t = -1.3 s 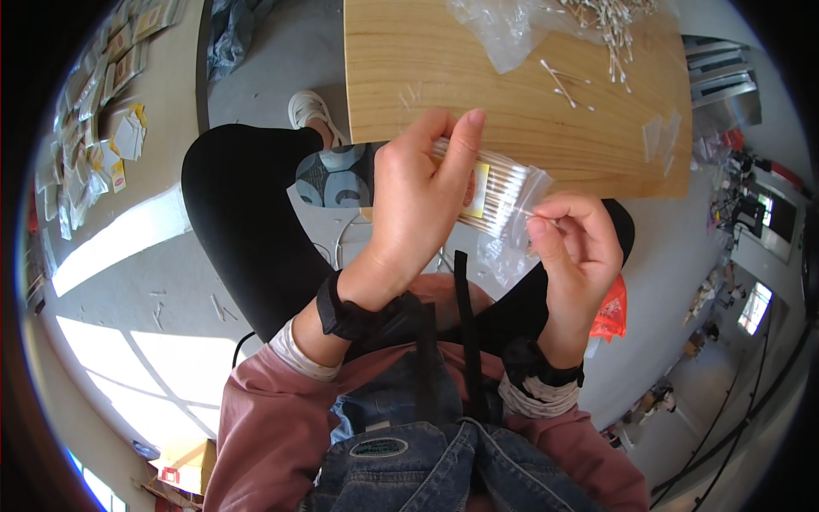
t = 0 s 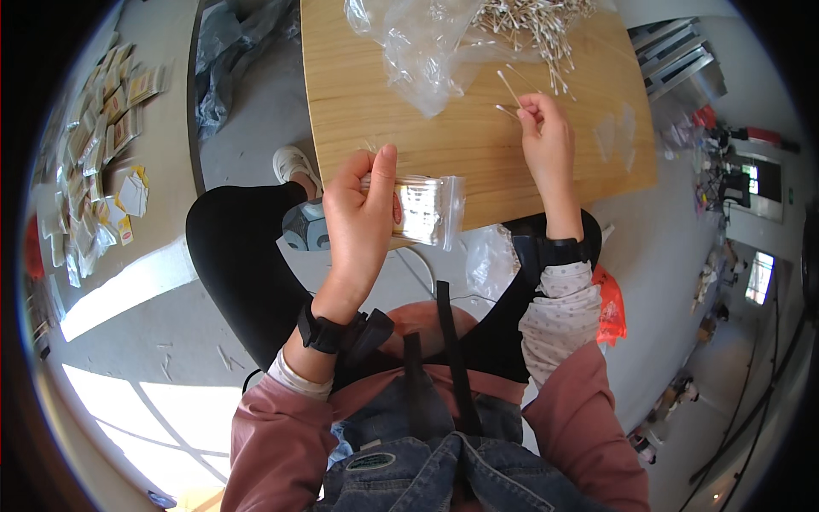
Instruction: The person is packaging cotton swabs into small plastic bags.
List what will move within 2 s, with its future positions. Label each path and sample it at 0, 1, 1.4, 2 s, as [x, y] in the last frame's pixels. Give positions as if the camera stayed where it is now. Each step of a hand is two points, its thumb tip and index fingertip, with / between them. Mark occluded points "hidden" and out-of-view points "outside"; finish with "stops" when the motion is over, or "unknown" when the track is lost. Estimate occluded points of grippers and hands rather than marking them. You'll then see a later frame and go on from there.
small clear zip bag of cotton swabs: [409, 209] [434, 214] [436, 213] [441, 218]
wooden cotton swab: [511, 90] [479, 232] [479, 229] [472, 232]
left hand: [390, 145]/[393, 182] [414, 157]/[408, 184] [416, 157]/[410, 185] [421, 161]/[414, 189]
right hand: [517, 113]/[518, 106] [503, 239]/[500, 227] [495, 234]/[502, 232] [483, 235]/[490, 230]

